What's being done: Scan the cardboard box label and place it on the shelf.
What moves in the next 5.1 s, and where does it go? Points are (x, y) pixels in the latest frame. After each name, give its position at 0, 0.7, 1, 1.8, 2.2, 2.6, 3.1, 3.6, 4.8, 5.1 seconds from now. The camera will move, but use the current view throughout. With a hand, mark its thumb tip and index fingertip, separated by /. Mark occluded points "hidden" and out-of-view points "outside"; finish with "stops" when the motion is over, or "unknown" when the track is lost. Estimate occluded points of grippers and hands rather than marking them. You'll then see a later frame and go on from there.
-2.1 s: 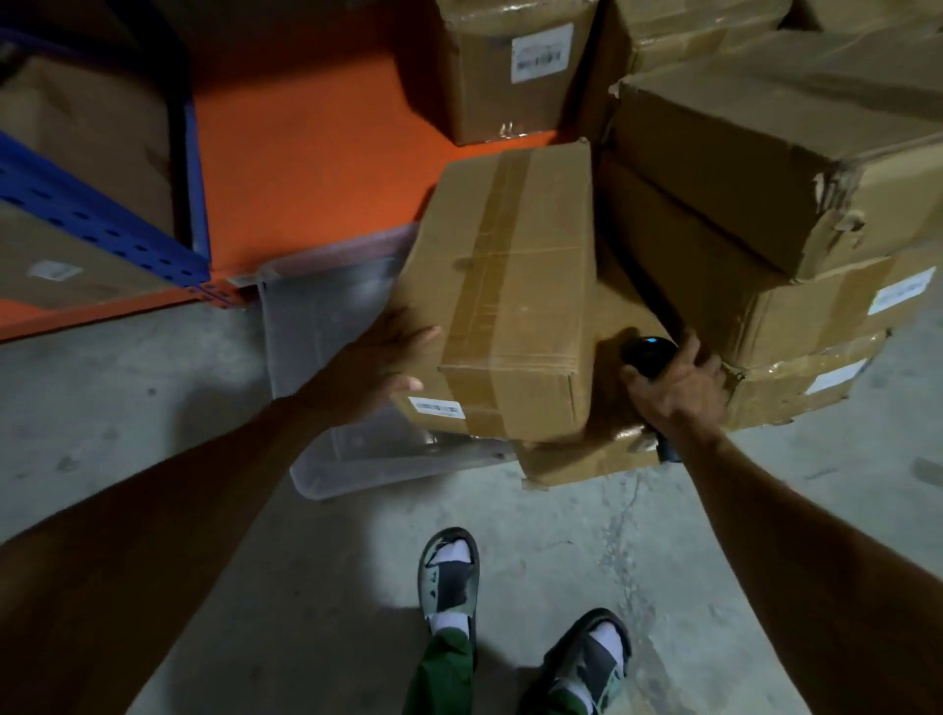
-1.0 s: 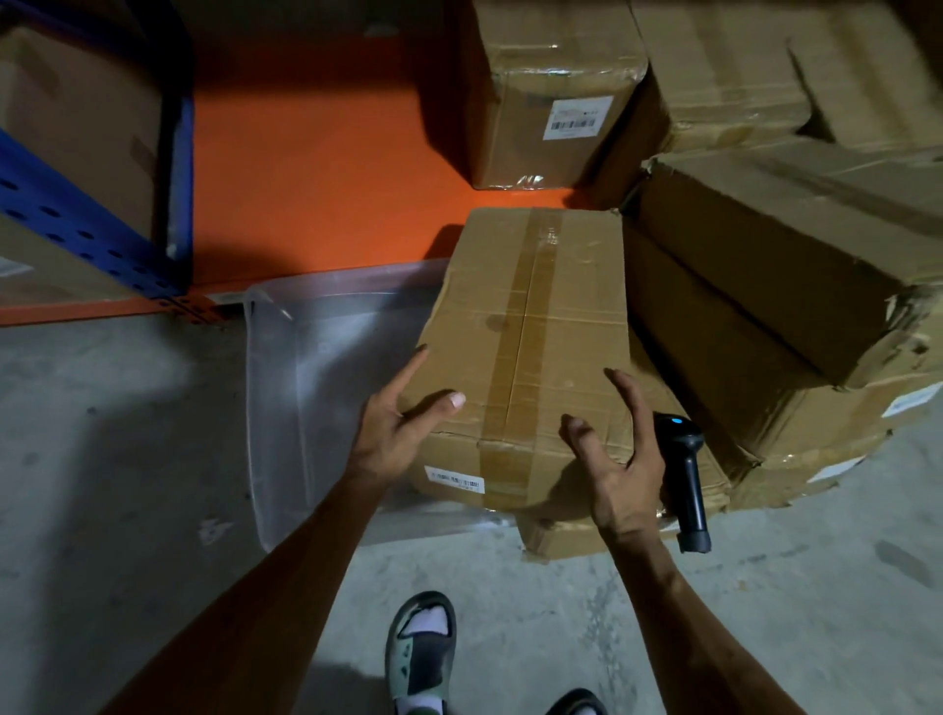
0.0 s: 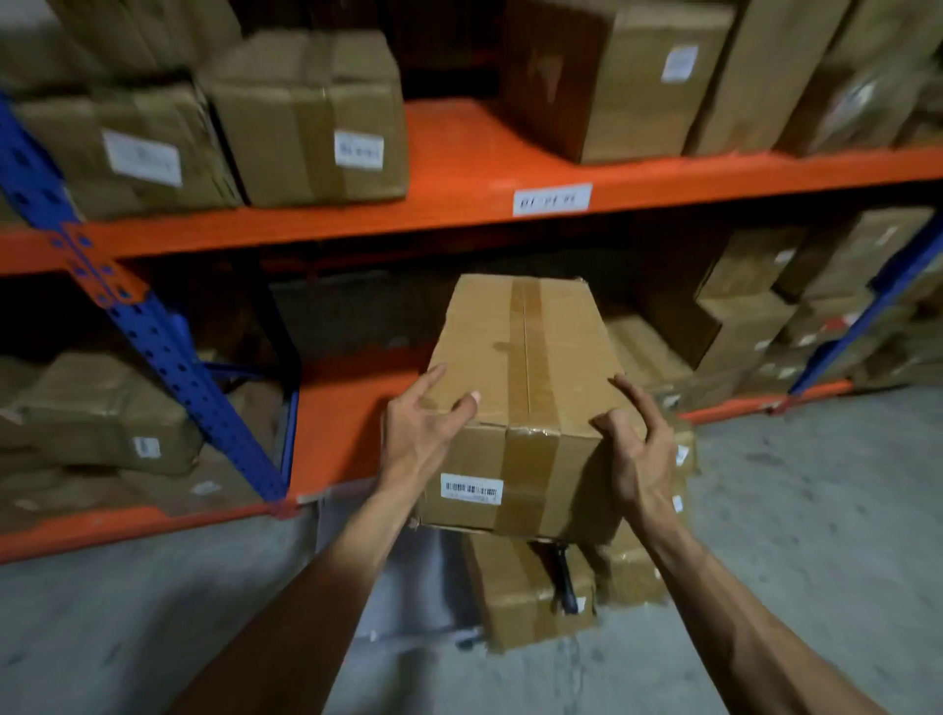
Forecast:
taped cardboard box, label at left: (523, 405) outside outside outside outside outside outside outside hidden hidden
cardboard box with torn sticker on top: (526, 590) (526, 590) (526, 590) (526, 590) (526, 590) (526, 590) (526, 590) (526, 590) (526, 590) (510, 534)
left hand: (480, 391)/(449, 363) outside outside outside outside outside outside (388, 196)/(360, 195) (526, 593)/(507, 591) (523, 597)/(502, 569)
right hand: (603, 415)/(610, 372) outside outside outside outside outside outside (485, 147)/(512, 148) (548, 548)/(571, 537) (550, 555)/(568, 532)

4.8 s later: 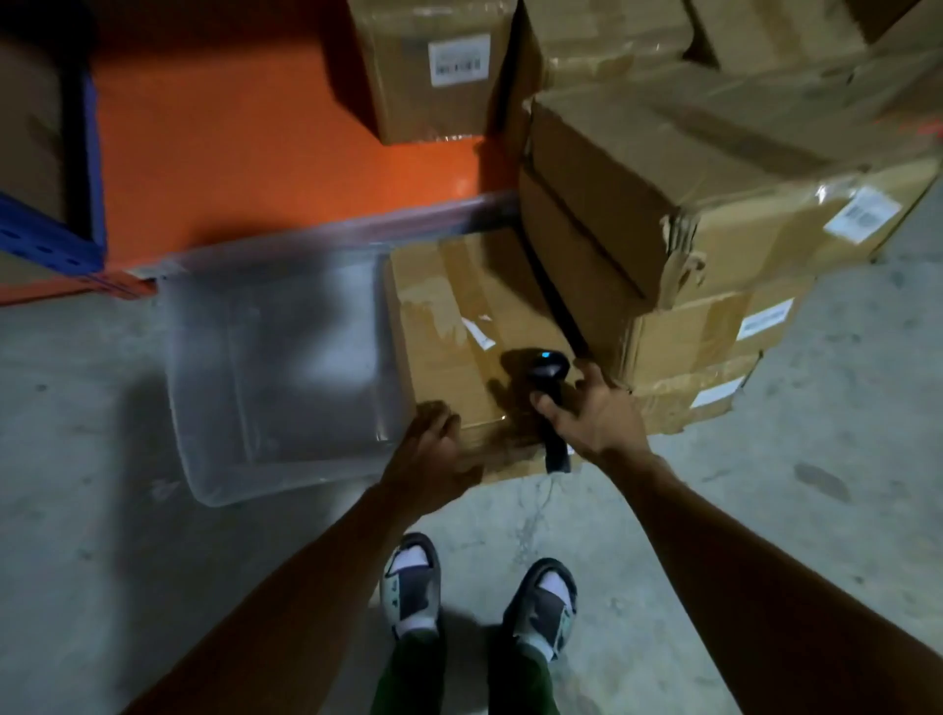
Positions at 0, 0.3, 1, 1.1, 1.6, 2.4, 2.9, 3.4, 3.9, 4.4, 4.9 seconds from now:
black handheld barcode scanner: (551, 398) (554, 398) (610, 394) (603, 354) (594, 303) (568, 209) (563, 212) (699, 118) (705, 128) (681, 107) (719, 138)
cardboard box with torn sticker on top: (471, 346) (468, 356) (483, 319) (486, 298) (481, 272) (460, 237) (459, 237) (468, 234) (466, 231) (467, 230) (458, 232)
left hand: (486, 467)/(456, 447) (481, 460)/(451, 407) (448, 305)/(454, 271) (442, 288)/(470, 241) (488, 274)/(467, 179) (470, 253)/(445, 182) (470, 254)/(446, 184) (481, 253)/(449, 182) (481, 251)/(449, 178) (479, 250)/(447, 177) (473, 251)/(444, 177)
right hand: (533, 394)/(575, 368) (535, 394)/(569, 354) (593, 396)/(618, 341) (578, 358)/(611, 306) (563, 289)/(608, 249) (541, 182)/(580, 162) (527, 205)/(579, 163) (670, 106)/(733, 88) (670, 130)/(735, 86) (623, 126)/(719, 46) (513, 161)/(560, 136)

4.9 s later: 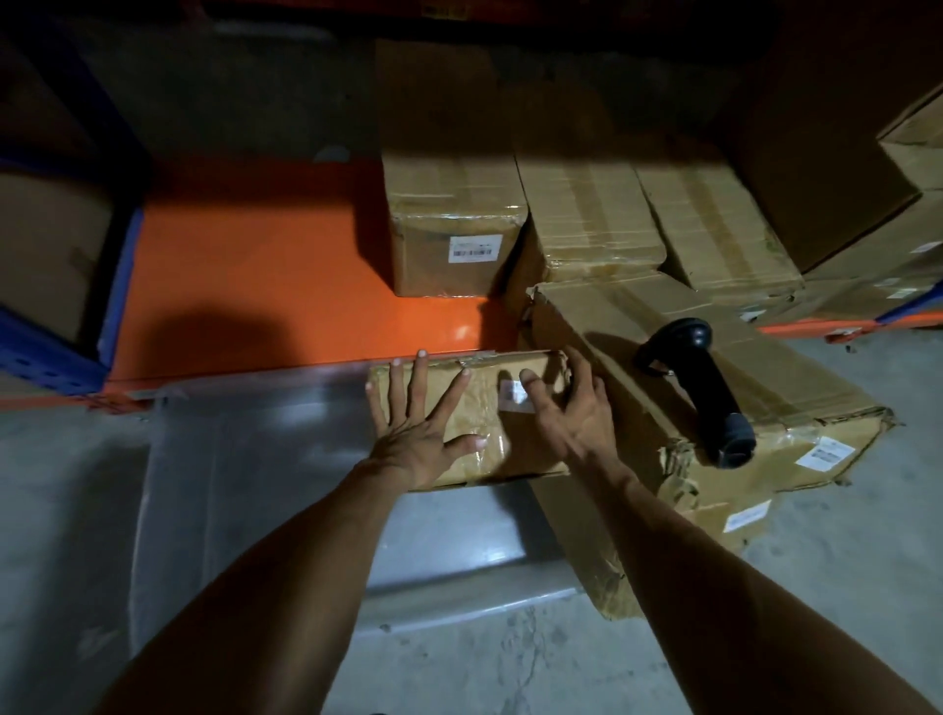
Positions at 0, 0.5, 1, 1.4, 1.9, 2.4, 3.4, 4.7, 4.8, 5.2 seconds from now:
cardboard box with torn sticker on top: (471, 419) (476, 434) (478, 469) (465, 501) hidden hidden hidden hidden hidden hidden
left hand: (484, 437)/(464, 368) (423, 374)/(418, 384) (415, 443)/(408, 416) (395, 473)/(382, 444) unknown
right hand: (529, 372)/(568, 348) (524, 365)/(547, 375) (539, 442)/(546, 424) (544, 464)/(545, 436) unknown

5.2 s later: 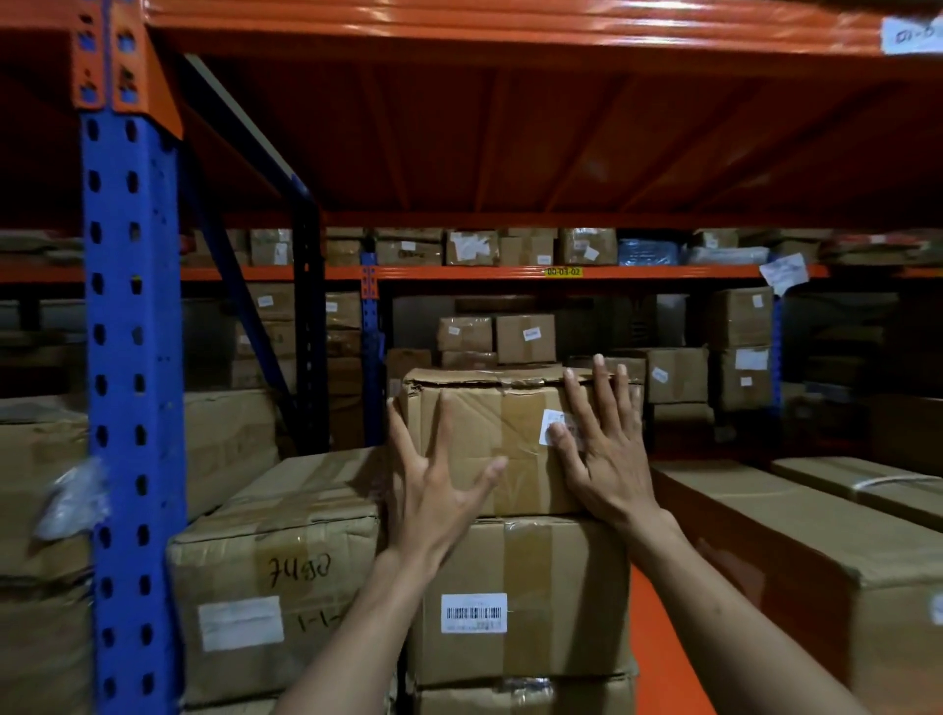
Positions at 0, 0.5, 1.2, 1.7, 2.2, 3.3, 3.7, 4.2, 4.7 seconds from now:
cardboard box with torn sticker on top: (508, 442) (513, 448) (715, 530) stops
left hand: (502, 458)/(442, 393) (503, 513)/(449, 441) outside outside outside outside outside outside outside
right hand: (558, 425)/(575, 371) (563, 467)/(586, 409) outside/(825, 647) outside outside outside outside outside outside

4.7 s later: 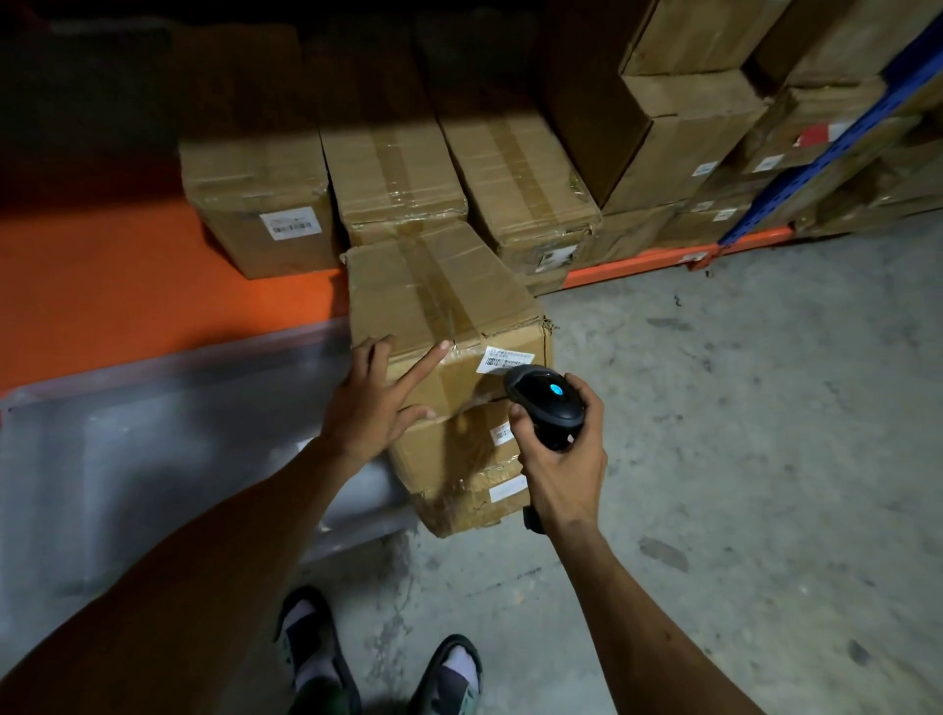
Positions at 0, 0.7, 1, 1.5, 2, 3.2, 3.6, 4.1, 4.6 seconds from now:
black handheld barcode scanner: (548, 417) (504, 349) (494, 342) (481, 343) stops
cardboard box with crushed corner: (446, 321) (359, 344) (369, 346) (362, 347) (349, 339) (212, 233) hidden hidden hidden
left hand: (433, 417)/(438, 348) (290, 435)/(300, 361) (289, 436)/(303, 368) (297, 432)/(298, 358) (276, 366)/(267, 344) outside unknown
right hand: (516, 413)/(564, 378) (487, 352)/(515, 318) (473, 347)/(501, 334) (438, 332)/(492, 305) (335, 365)/(388, 326) (331, 263)/(417, 137) unknown

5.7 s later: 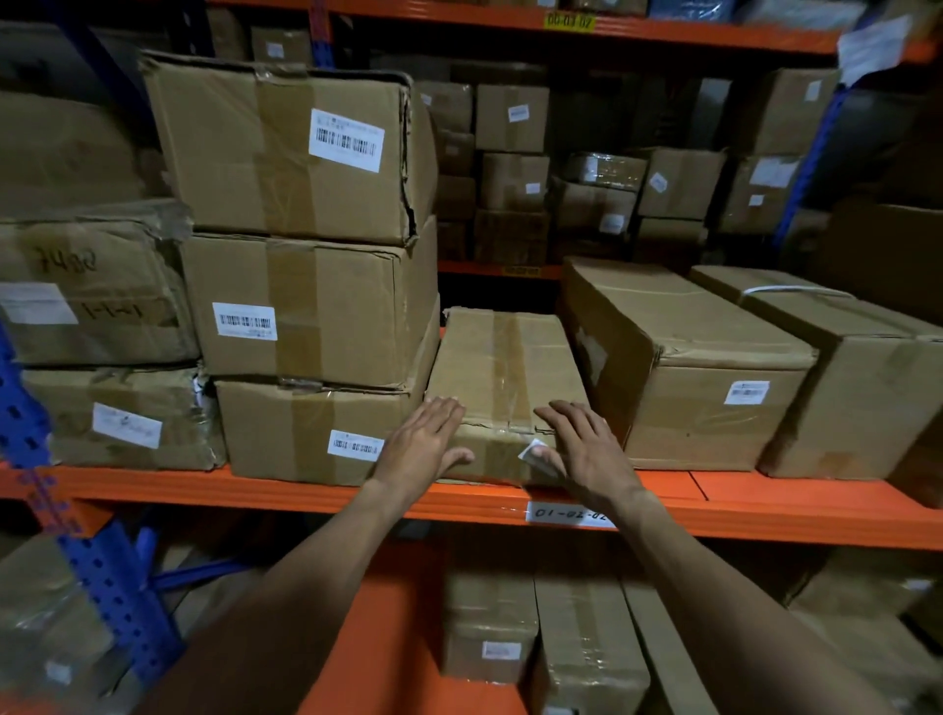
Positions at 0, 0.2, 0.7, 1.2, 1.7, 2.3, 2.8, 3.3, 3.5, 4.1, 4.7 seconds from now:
left hand: (471, 466)/(453, 427) (467, 474)/(453, 426) (471, 445)/(461, 411) outside/(531, 679) outside outside outside outside outside outside outside
right hand: (538, 441)/(541, 408) (535, 443)/(540, 407) (538, 442)/(540, 408) (693, 674)/(706, 624) outside outside outside outside outside outside outside

